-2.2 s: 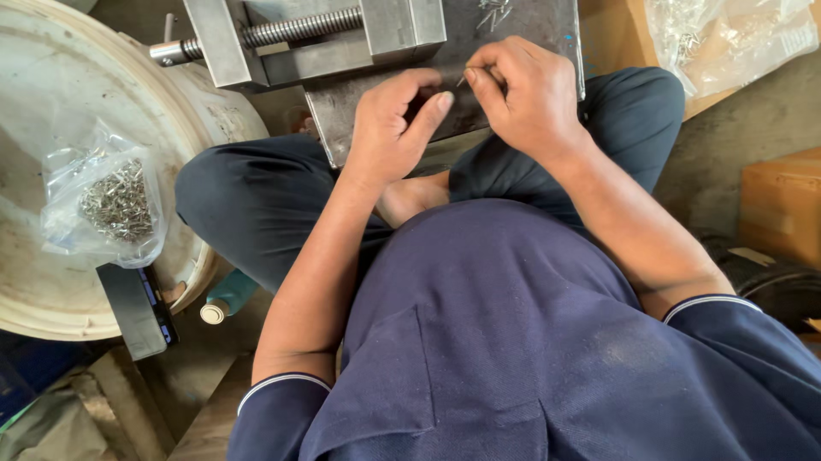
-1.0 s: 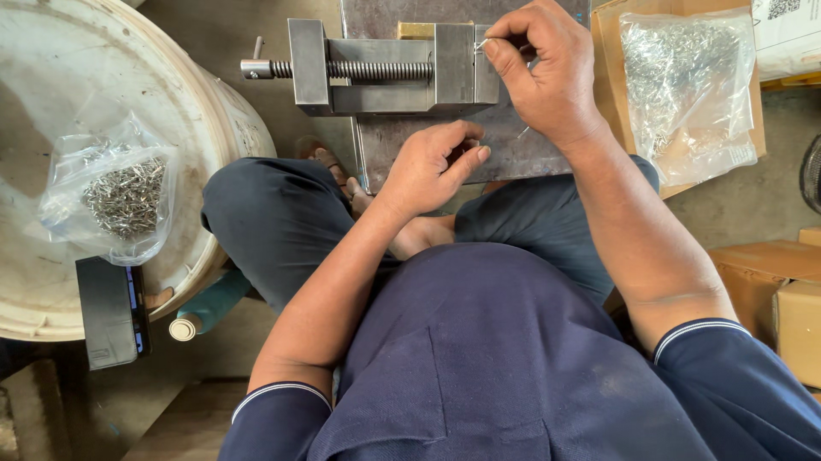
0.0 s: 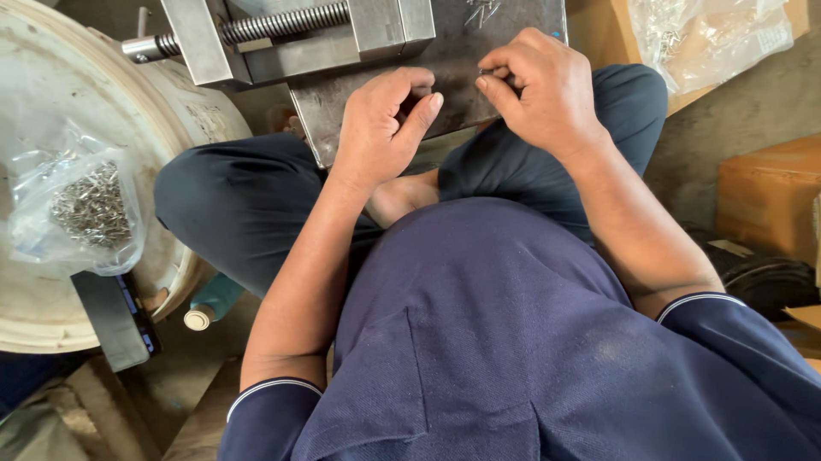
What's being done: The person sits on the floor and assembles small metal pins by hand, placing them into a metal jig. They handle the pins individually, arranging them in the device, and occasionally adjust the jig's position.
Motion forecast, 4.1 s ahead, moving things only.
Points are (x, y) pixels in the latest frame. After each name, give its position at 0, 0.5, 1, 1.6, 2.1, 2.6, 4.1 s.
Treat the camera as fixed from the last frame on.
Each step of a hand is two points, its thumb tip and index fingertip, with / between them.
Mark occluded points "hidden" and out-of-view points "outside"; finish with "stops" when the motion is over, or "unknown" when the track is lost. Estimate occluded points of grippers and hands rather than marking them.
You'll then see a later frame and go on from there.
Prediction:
small metal pin: (484, 73) (440, 93) (433, 21) outside outside hidden hidden
left hand: (437, 99)/(428, 84) (440, 100)/(432, 100) (438, 113)/(432, 87) (438, 108)/(432, 87) (439, 104)/(433, 84) (436, 104)/(430, 83) (440, 101)/(434, 99)
right hand: (485, 83)/(490, 70) (458, 80)/(458, 88) (450, 16)/(458, 12) outside outside outside (464, 83)/(463, 85)

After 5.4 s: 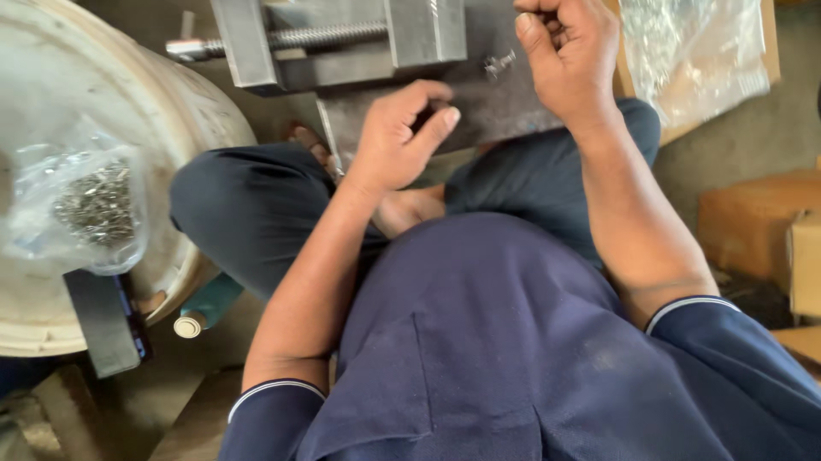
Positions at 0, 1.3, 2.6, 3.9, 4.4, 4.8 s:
small metal pin: hidden (498, 65) (458, 112) outside hidden hidden
left hand: (454, 118)/(448, 103) (456, 118)/(448, 102) (456, 121)/(450, 123) (451, 122)/(443, 117) stops
right hand: (522, 23)/(521, 17) (506, 64)/(515, 65) (466, 113)/(470, 91) outside (517, 33)/(516, 25) (484, 88)/(486, 79)

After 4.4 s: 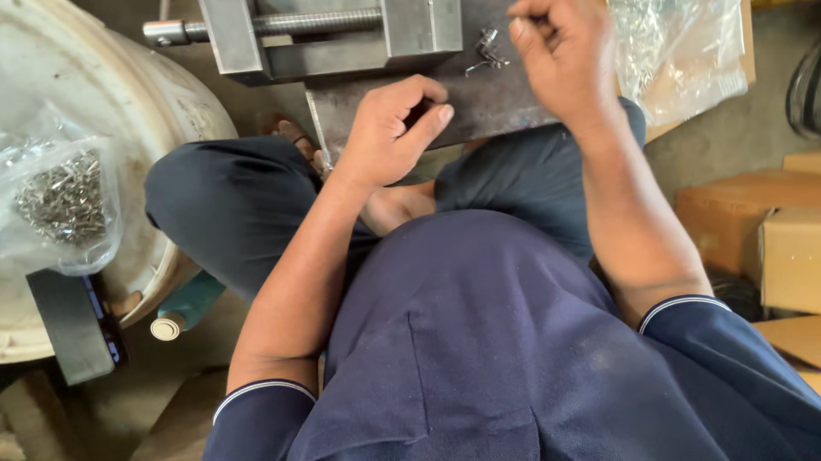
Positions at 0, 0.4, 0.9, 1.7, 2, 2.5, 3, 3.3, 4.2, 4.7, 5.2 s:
small metal pin: (473, 68) (475, 70) (457, 82) (451, 64) outside outside hidden hidden hidden hidden hidden
small metal pin: hidden hidden hidden hidden hidden hidden (500, 58) (501, 60) (448, 98) (443, 6) outside
left hand: (447, 110)/(439, 105) (451, 113)/(443, 102) (453, 111)/(449, 90) (447, 112)/(441, 108) (451, 115)/(443, 105) (452, 114)/(445, 105) (447, 109)/(441, 101) (451, 111)/(443, 103) (443, 104)/(437, 123) (452, 116)/(443, 113) (455, 119)/(445, 113)
right hand: (515, 23)/(515, 15) (480, 80)/(483, 71) (466, 76)/(472, 74) (466, 59)/(473, 56) outside outside (529, 46)/(530, 36) (511, 65)/(518, 60) (454, 103)/(458, 93) (457, 0)/(464, 1) outside

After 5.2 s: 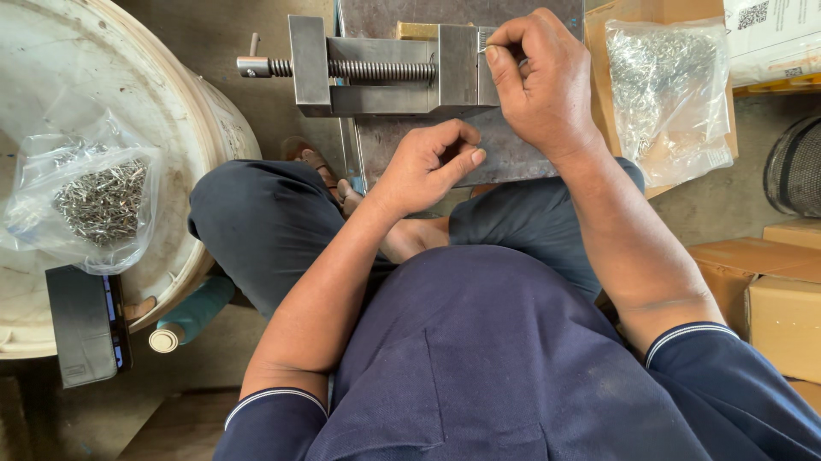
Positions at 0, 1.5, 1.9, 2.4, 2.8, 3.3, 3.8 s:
small metal pin: hidden hidden hidden (515, 107) (514, 111) (488, 133) (482, 119)
left hand: (482, 156)/(473, 150) (480, 151)/(471, 147) (476, 151)/(469, 146) (480, 153)/(471, 147) (480, 154)/(472, 147) (477, 144)/(477, 121) (473, 143)/(470, 144)
right hand: (492, 45)/(499, 46) (524, 60)/(522, 48) (535, 121)/(538, 114) (525, 115)/(526, 112) (525, 118)/(526, 115) (508, 133)/(505, 137) (495, 113)/(502, 114)

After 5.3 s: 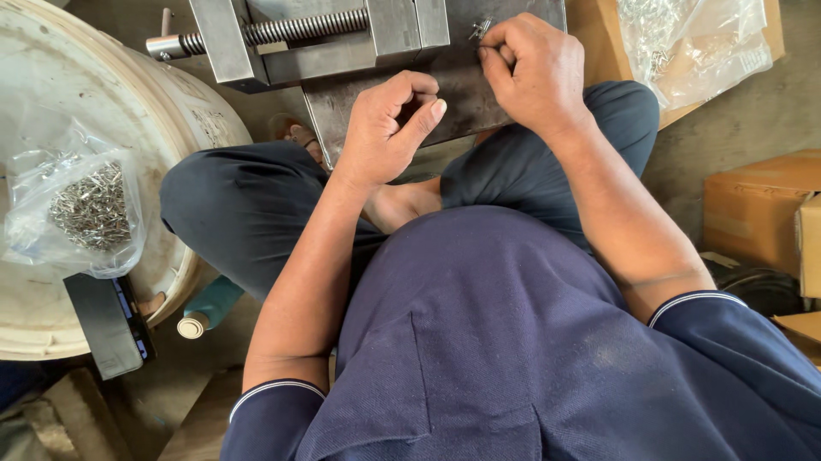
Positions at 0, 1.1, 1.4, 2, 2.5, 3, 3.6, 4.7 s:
small metal pin: (480, 45) (440, 15) outside hidden hidden hidden hidden hidden
small metal pin: hidden hidden hidden (490, 46) (490, 52) (491, 75) (443, 94) hidden
left hand: (441, 106)/(434, 100) (439, 103)/(435, 103) (443, 108)/(436, 102) (439, 106)/(433, 96) (442, 109)/(433, 106) (445, 111)/(441, 85) (437, 100)/(436, 114) (444, 109)/(437, 103)
right hand: (490, 52)/(493, 49) (455, 15)/(461, 13) outside (519, 41)/(520, 36) (499, 62)/(504, 61) (497, 75)/(502, 79) (449, 94)/(454, 88) (494, 8)/(495, 0)

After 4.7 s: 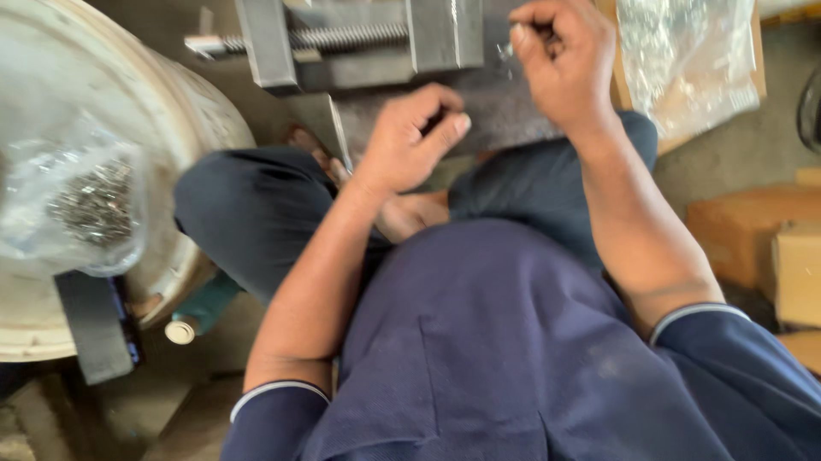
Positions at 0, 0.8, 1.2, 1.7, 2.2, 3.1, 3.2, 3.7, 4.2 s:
small metal pin: hidden (501, 90) (496, 93) (490, 107) (477, 116) (482, 39) (474, 14) (465, 15) (463, 12)
left hand: (467, 122)/(460, 116) (466, 122)/(457, 118) (469, 122)/(458, 117) (472, 128)/(471, 96) (471, 126)/(469, 121) (463, 114)/(465, 102) stops
right hand: (521, 30)/(523, 23) (509, 93)/(517, 93) (511, 91)/(522, 84) (494, 102)/(502, 109) (486, 104)/(486, 116) (498, 36)/(506, 38) (498, 16)/(501, 16) (482, 12)/(484, 12) (480, 10)/(485, 10)

